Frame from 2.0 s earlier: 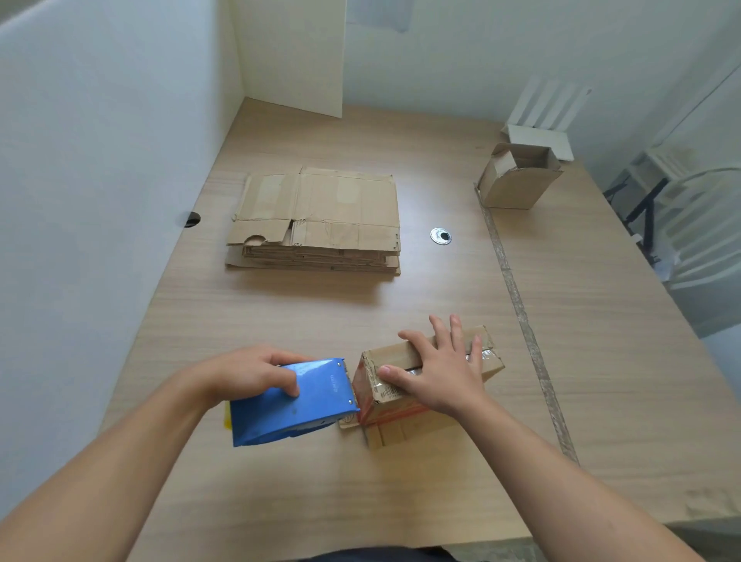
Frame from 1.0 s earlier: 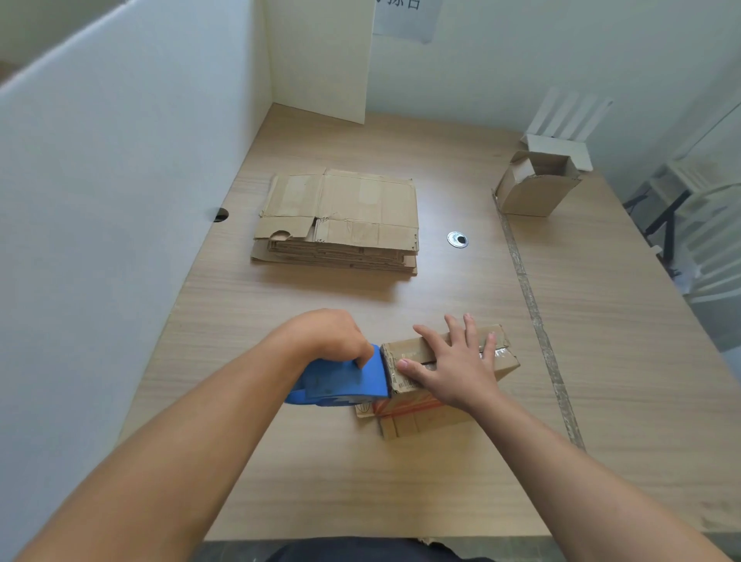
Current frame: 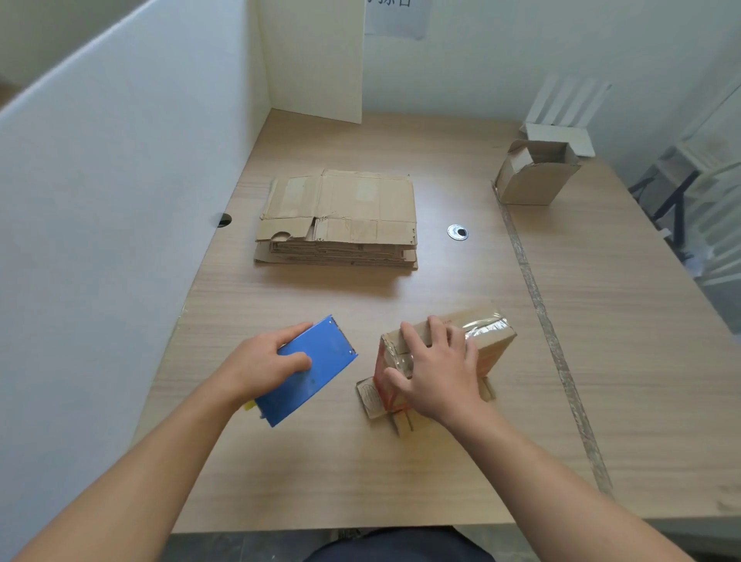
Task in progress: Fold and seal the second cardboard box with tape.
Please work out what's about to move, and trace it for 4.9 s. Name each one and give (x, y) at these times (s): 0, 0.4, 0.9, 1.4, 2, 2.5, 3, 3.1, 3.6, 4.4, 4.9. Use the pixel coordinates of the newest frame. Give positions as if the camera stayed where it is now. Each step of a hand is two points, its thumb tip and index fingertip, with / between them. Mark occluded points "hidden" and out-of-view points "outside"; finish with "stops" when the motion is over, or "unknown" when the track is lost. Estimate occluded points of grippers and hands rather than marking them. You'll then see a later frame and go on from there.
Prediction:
blue tape dispenser with yellow tape roll: (303, 371) (350, 355) (401, 341) (412, 333) (406, 354) (403, 365) (434, 355) (435, 354) (434, 355) (436, 351) (422, 354)
narrow cardboard box with red print: (441, 364) (451, 333) (465, 326) (470, 324) (468, 320) (468, 320) (484, 322) (484, 322) (489, 322) (487, 316) (487, 315)
left hand: (310, 359)/(323, 327) (350, 363)/(355, 310) (412, 366)/(422, 334) (418, 363)/(435, 332) (401, 363)/(428, 314) (409, 361)/(429, 342) (448, 350)/(466, 337) (449, 350)/(468, 337) (449, 352)/(466, 337) (451, 348)/(467, 333) (432, 352)/(454, 328)
right hand: (386, 363)/(403, 321) (456, 375)/(433, 347) (478, 358)/(468, 324) (467, 341)/(450, 322) (512, 339)/(516, 350) (497, 351)/(512, 369) (507, 356)/(500, 373) (507, 353)/(499, 374) (509, 361)/(513, 371) (499, 355)/(489, 324) (492, 354)/(485, 328)

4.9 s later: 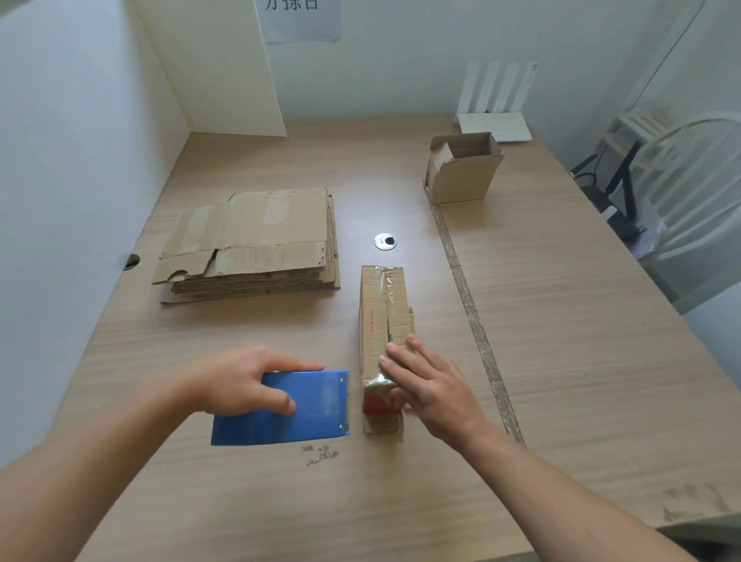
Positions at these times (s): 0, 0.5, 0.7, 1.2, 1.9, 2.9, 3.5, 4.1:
blue tape dispenser with yellow tape roll: (284, 410) (298, 394) (309, 388) (315, 383) (318, 403) (271, 354) (253, 365) (270, 384)
narrow cardboard box with red print: (384, 342) (384, 342) (386, 340) (386, 340) (383, 343) (392, 345) (363, 306) (360, 336)
left hand: (294, 406)/(327, 371) (317, 379)/(335, 343) (327, 372)/(345, 333) (336, 377)/(344, 348) (327, 380)/(324, 338) (267, 343)/(261, 298) (251, 356)/(244, 311) (264, 393)/(268, 333)
right hand: (394, 385)/(384, 357) (390, 380)/(382, 357) (387, 378)/(381, 356) (377, 372)/(378, 359) (358, 374)/(372, 325) (343, 364)/(351, 328) (323, 360)/(326, 324) (390, 377)/(367, 362)

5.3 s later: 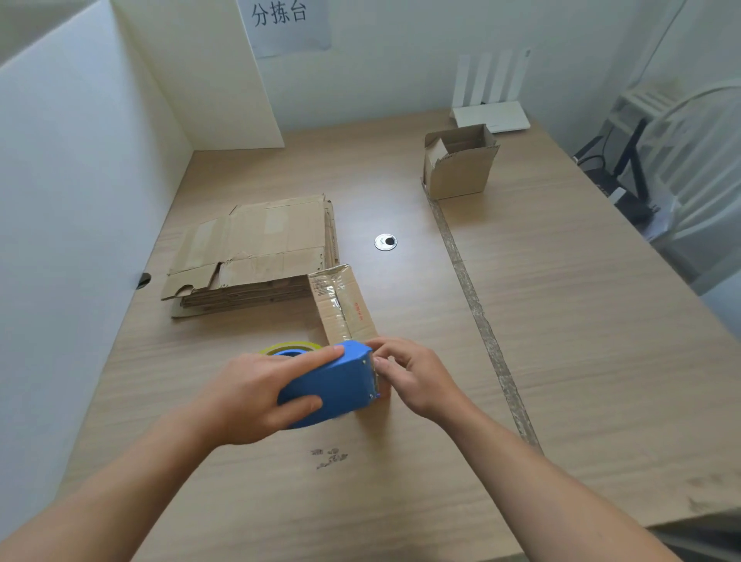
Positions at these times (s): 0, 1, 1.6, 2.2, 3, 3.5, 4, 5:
blue tape dispenser with yellow tape roll: (321, 382) (261, 402) (261, 400) (262, 398) (261, 398) (223, 403) (250, 391) (265, 398)
narrow cardboard box with red print: (348, 333) (332, 341) (331, 340) (332, 341) (328, 337) stops
left hand: (317, 401)/(343, 346) (270, 393)/(300, 363) (273, 389)/(301, 368) (277, 390)/(306, 361) (272, 392)/(301, 361) (232, 397)/(264, 360) (258, 376)/(284, 342) (273, 376)/(288, 337)
right hand: (372, 362)/(370, 373) (372, 370)/(381, 376) (362, 364)/(370, 388) (361, 378)/(370, 397) (336, 378)/(325, 352) stops

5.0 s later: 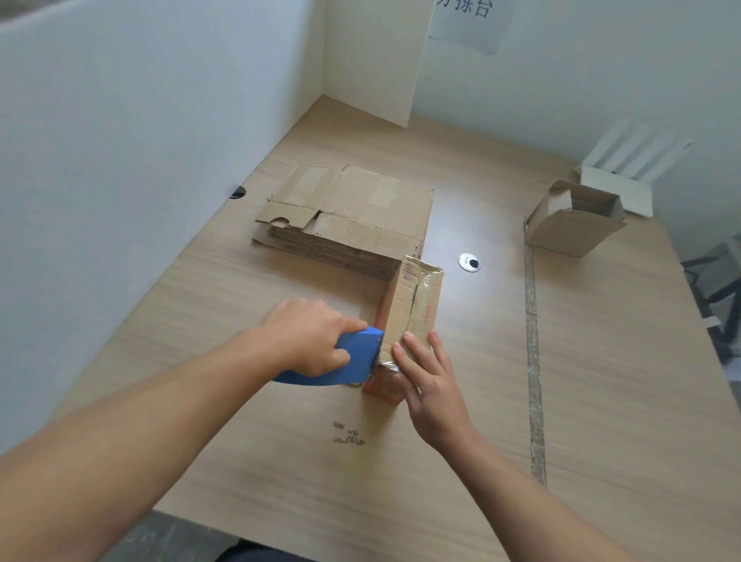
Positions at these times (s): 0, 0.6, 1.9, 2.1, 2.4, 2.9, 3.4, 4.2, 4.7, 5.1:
blue tape dispenser with yellow tape roll: (332, 359) (329, 373) (263, 351) (263, 350) (268, 347) (260, 360) stops
narrow cardboard box with red print: (405, 329) (402, 334) (389, 331) (388, 332) (376, 341) (410, 388) (422, 399) (418, 400) (418, 402) (418, 409)
left hand: (350, 344)/(374, 314) (351, 349)/(355, 334) (279, 370)/(289, 324) (280, 374)/(292, 325) (286, 361)/(298, 326) (393, 343)/(385, 318) (407, 352)/(384, 342) (389, 335)/(399, 325) (386, 340)/(396, 319) (384, 346)/(390, 328)
right hand: (399, 371)/(395, 345) (393, 367)/(389, 340) (407, 372)/(416, 344) (398, 369)/(406, 351) (395, 379)/(396, 365) (446, 414)/(478, 380) (480, 392)/(508, 399) (492, 407)/(493, 394) (491, 405)/(498, 389) (499, 426)/(516, 415)

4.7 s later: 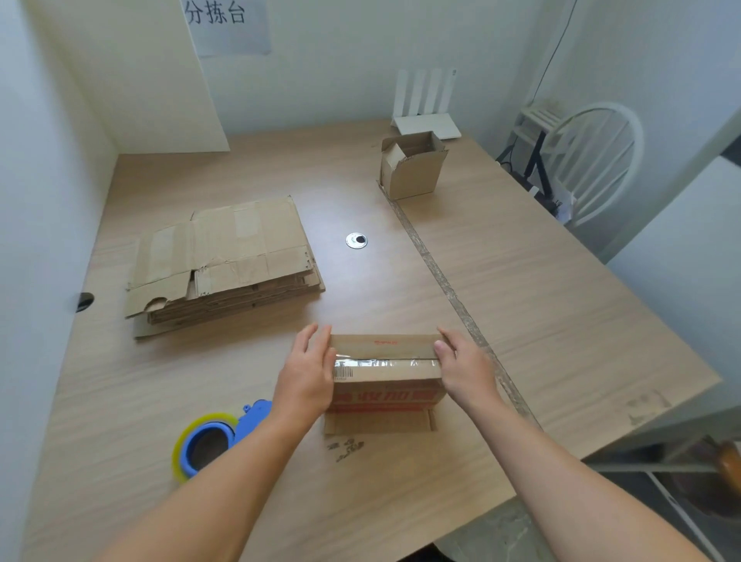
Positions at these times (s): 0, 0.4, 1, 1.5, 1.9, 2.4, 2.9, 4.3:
narrow cardboard box with red print: (386, 378) (389, 384) (397, 383) (400, 386) (400, 386) (398, 380) (409, 383) (392, 330)
left hand: (329, 347)/(326, 324) (331, 353)/(327, 335) (351, 378)/(331, 357) (345, 356)/(339, 375) (338, 357)/(344, 381) (340, 371)/(339, 358) (351, 368)/(358, 357) (340, 316)/(325, 293)
right hand: (438, 341)/(436, 326) (452, 353)/(458, 336) (461, 356)/(464, 344) (450, 354)/(454, 357) (464, 360)/(454, 361) (463, 364)/(456, 366) (483, 342)/(470, 353) (436, 324)/(444, 314)

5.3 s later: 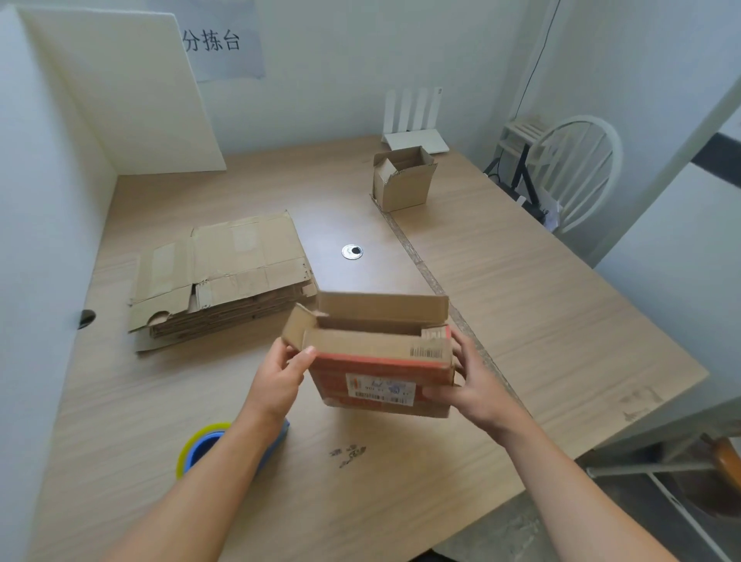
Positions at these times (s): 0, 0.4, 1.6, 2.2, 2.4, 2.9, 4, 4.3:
narrow cardboard box with red print: (375, 359) (364, 372) (379, 363) (379, 359) (388, 345) (492, 244) (478, 160) (470, 160)
left hand: (311, 349)/(313, 339) (301, 345)/(306, 358) (311, 354)/(323, 351) (323, 371)/(329, 351) (330, 340)/(335, 328) (416, 247)/(412, 235) (466, 164)/(457, 161) (458, 165)/(451, 159)
right hand: (420, 394)/(437, 325) (419, 401)/(417, 349) (455, 362)/(436, 341) (420, 398)/(433, 350) (427, 376)/(443, 336) (523, 269)/(548, 241) (501, 165)/(504, 156) (496, 162)/(499, 153)

